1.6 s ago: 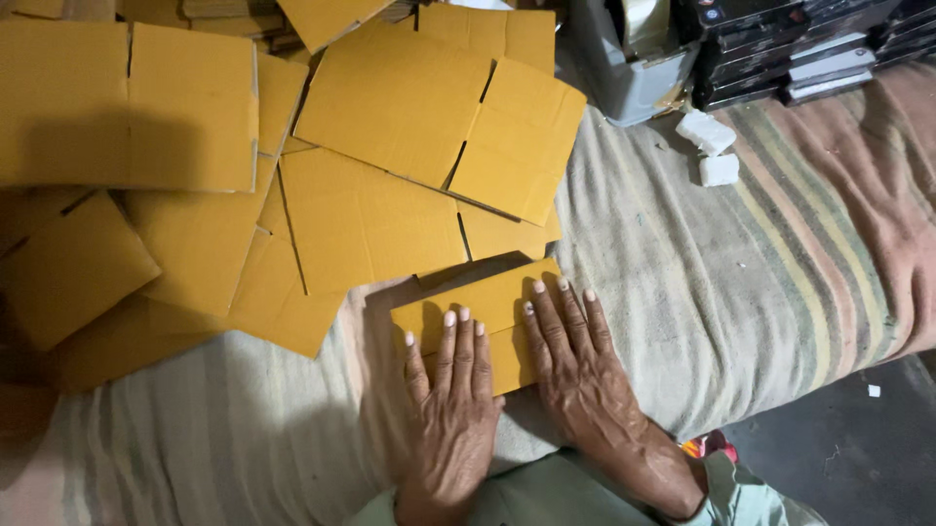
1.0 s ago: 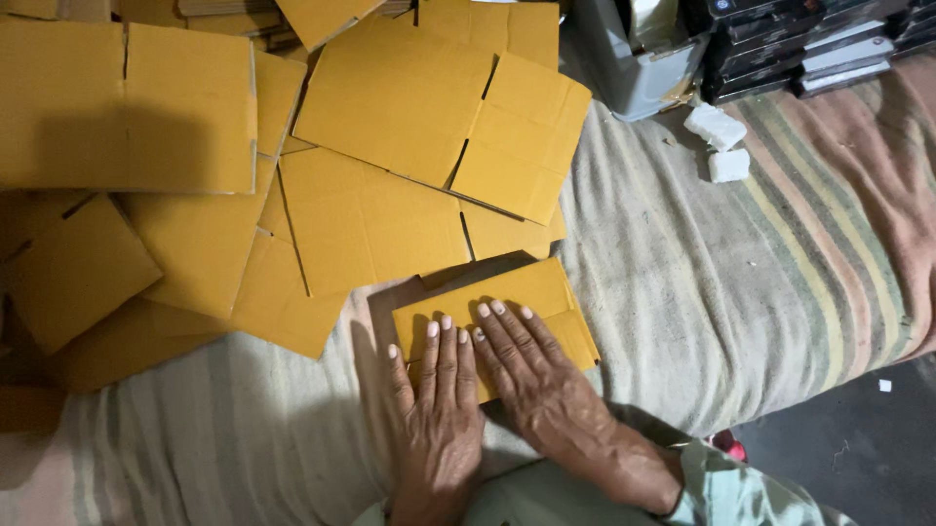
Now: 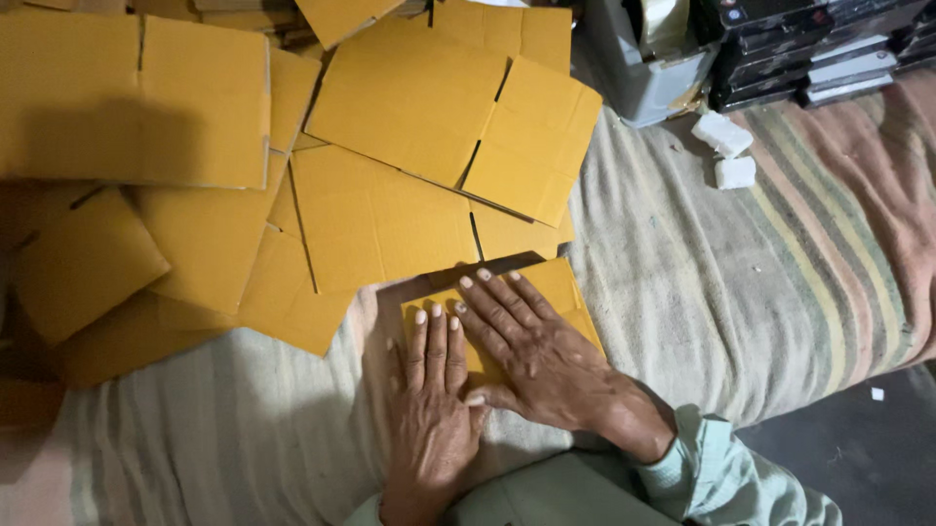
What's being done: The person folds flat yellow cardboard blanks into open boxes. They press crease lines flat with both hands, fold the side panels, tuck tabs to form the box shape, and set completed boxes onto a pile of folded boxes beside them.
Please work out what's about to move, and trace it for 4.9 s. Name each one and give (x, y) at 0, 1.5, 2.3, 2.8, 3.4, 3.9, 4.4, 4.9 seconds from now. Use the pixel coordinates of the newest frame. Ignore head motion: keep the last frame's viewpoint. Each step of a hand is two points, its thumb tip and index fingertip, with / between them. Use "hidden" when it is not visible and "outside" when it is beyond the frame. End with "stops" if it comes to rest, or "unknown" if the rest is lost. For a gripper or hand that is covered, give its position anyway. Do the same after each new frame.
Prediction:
left hand: (489, 389)/(452, 318) (471, 286)/(457, 291) (482, 384)/(462, 334) (476, 396)/(437, 341) (467, 332)/(430, 287) (472, 310)/(457, 268) (460, 294)/(456, 285) (468, 290)/(458, 291)
right hand: (466, 403)/(463, 302) (481, 292)/(479, 267) (492, 390)/(506, 313) (537, 377)/(548, 299) (493, 330)/(501, 268) (491, 314)/(491, 260) (482, 296)/(489, 284) (473, 297)/(473, 272)

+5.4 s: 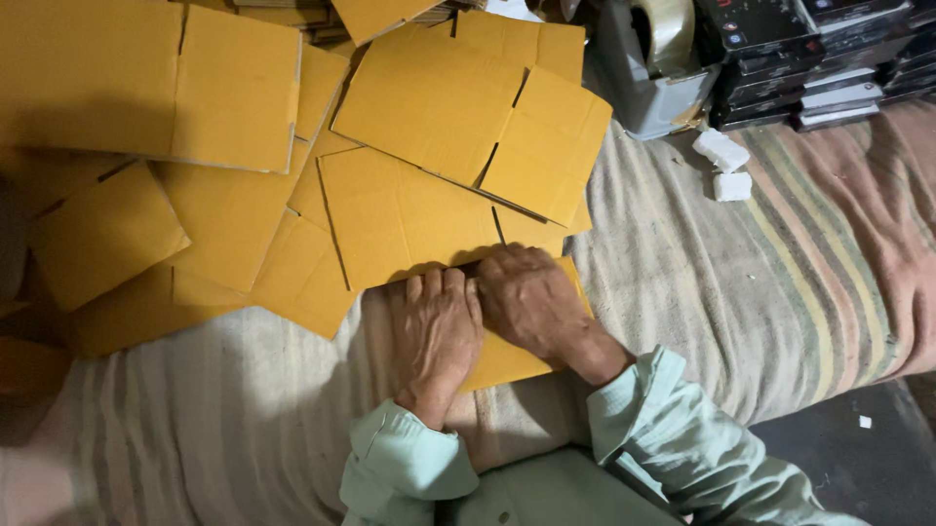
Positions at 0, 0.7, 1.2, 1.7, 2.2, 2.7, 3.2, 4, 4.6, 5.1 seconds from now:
yellow cardboard box: (500, 326) (497, 327) (497, 327) (497, 328) (500, 325) (499, 328) (498, 304) (496, 353) stops
left hand: (474, 284)/(458, 288) (457, 300)/(431, 281) (459, 309)/(427, 270) (455, 306)/(417, 266) (479, 305)/(440, 263) (456, 337)/(408, 311) (445, 339)/(389, 278) (463, 321)/(443, 287) (468, 329)/(441, 284) (464, 339)/(435, 291)
right hand: (480, 296)/(488, 281) (499, 297)/(517, 270) (509, 300)/(529, 251) (505, 303)/(528, 253) (493, 296)/(517, 253) (535, 315)/(581, 253) (552, 319)/(570, 238) (469, 334)/(477, 285) (503, 328)/(507, 272) (505, 334)/(500, 277)

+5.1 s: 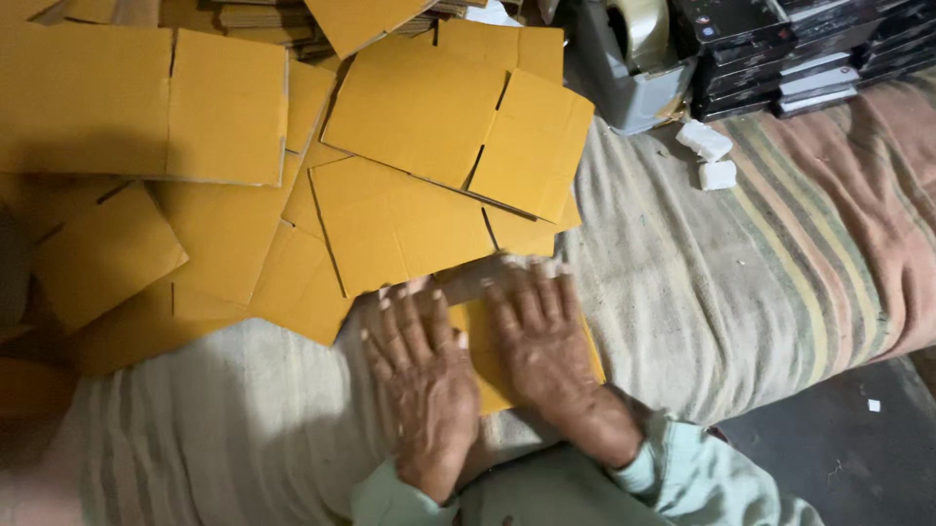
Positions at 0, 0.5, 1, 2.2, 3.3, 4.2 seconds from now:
left hand: (463, 340)/(431, 294) (467, 342)/(435, 296) (465, 327)/(457, 308) (480, 420)/(453, 341) (418, 367)/(413, 350) (431, 359)/(427, 342)
right hand: (504, 333)/(495, 277) (506, 328)/(505, 272) (468, 319)/(473, 295) (527, 414)/(512, 323) (315, 448)/(294, 372) (546, 152)/(551, 145)

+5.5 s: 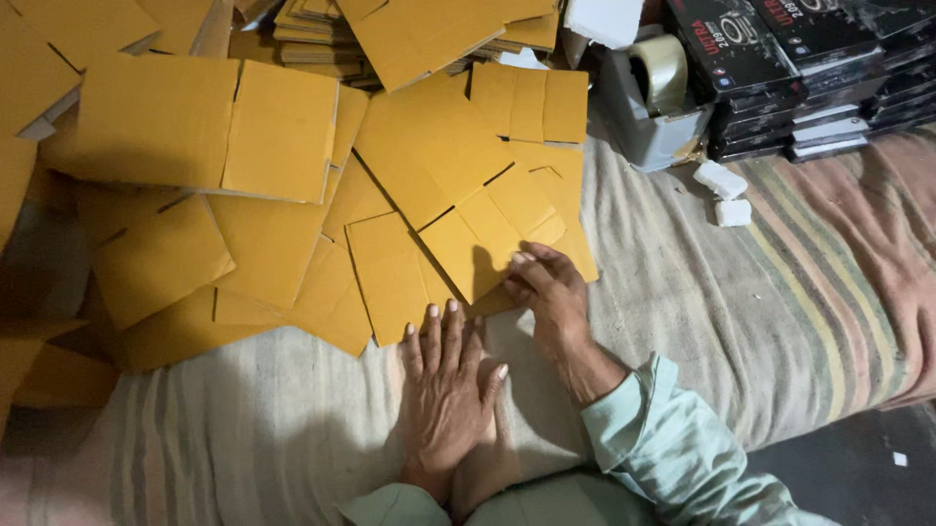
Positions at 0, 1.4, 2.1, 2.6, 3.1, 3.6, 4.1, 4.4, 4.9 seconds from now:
yellow cardboard box blank: (456, 187) (524, 351) (509, 353) (506, 341) (509, 357) (507, 354) (509, 356) (509, 359) (487, 358)
left hand: (502, 367)/(472, 318) (382, 373)/(364, 338) (378, 358)/(401, 315) (425, 359)/(415, 283) (429, 351)/(435, 326) (372, 372)/(423, 296) (366, 383)/(421, 305) (365, 371)/(406, 319) (423, 363)/(409, 307)
right hand: (523, 261)/(527, 247) (654, 352)/(641, 326) (635, 365)/(616, 283) (595, 309)/(557, 261) (593, 320)/(558, 307) (587, 449)/(596, 325) (479, 371)/(509, 282) (406, 406)/(408, 323) (529, 331)/(536, 274)

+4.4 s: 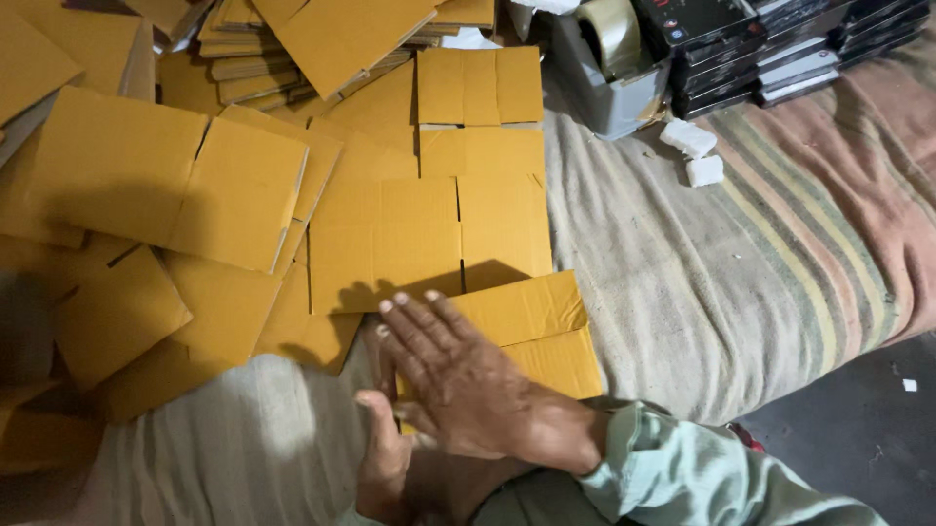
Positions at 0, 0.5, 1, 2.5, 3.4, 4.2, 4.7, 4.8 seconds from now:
yellow cardboard box blank: (494, 354) (468, 360) (474, 362) stops
left hand: (350, 387)/(389, 325) (406, 371)/(387, 314) (419, 349)/(390, 302) (448, 324)/(435, 317) (440, 332)/(424, 326) (439, 328)/(423, 325) (452, 328)/(427, 308) (458, 338)/(425, 294)
right hand: (398, 414)/(389, 331) (510, 323)/(510, 263) (487, 327)/(487, 257) (458, 345)/(457, 306) (482, 330)/(493, 306) (465, 340)/(470, 315) (481, 322)/(490, 295) (473, 344)/(470, 287)

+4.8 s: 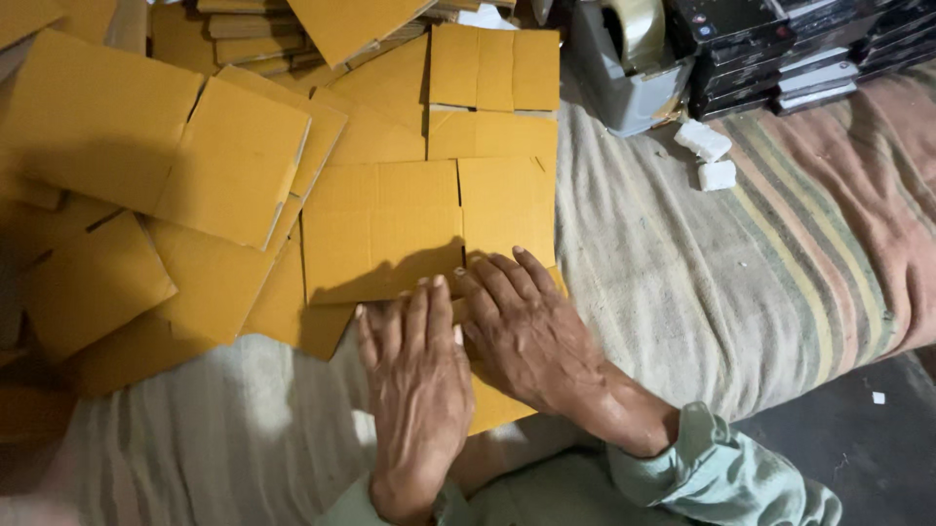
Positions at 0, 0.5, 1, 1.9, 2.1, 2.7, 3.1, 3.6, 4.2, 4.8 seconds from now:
yellow cardboard box blank: (475, 357) (482, 359) (486, 351) (486, 350) (482, 350) (478, 359) (478, 347) (493, 327) (503, 310) (502, 321)
left hand: (456, 329)/(424, 280) (513, 443)/(445, 341) (487, 421)/(449, 324) (475, 405)/(448, 326) (494, 420)/(421, 331) (418, 394)/(409, 363) (409, 349)/(349, 304) (424, 431)/(398, 370) (447, 414)/(389, 333) (405, 402)/(379, 309)
right hand: (471, 336)/(471, 277) (487, 431)/(475, 334) (506, 396)/(480, 330) (508, 405)/(488, 333) (512, 415)/(519, 309) (551, 355)/(551, 297) (624, 395)/(575, 254) (587, 383)/(589, 317) (659, 315)/(604, 263) (611, 333)/(570, 274)

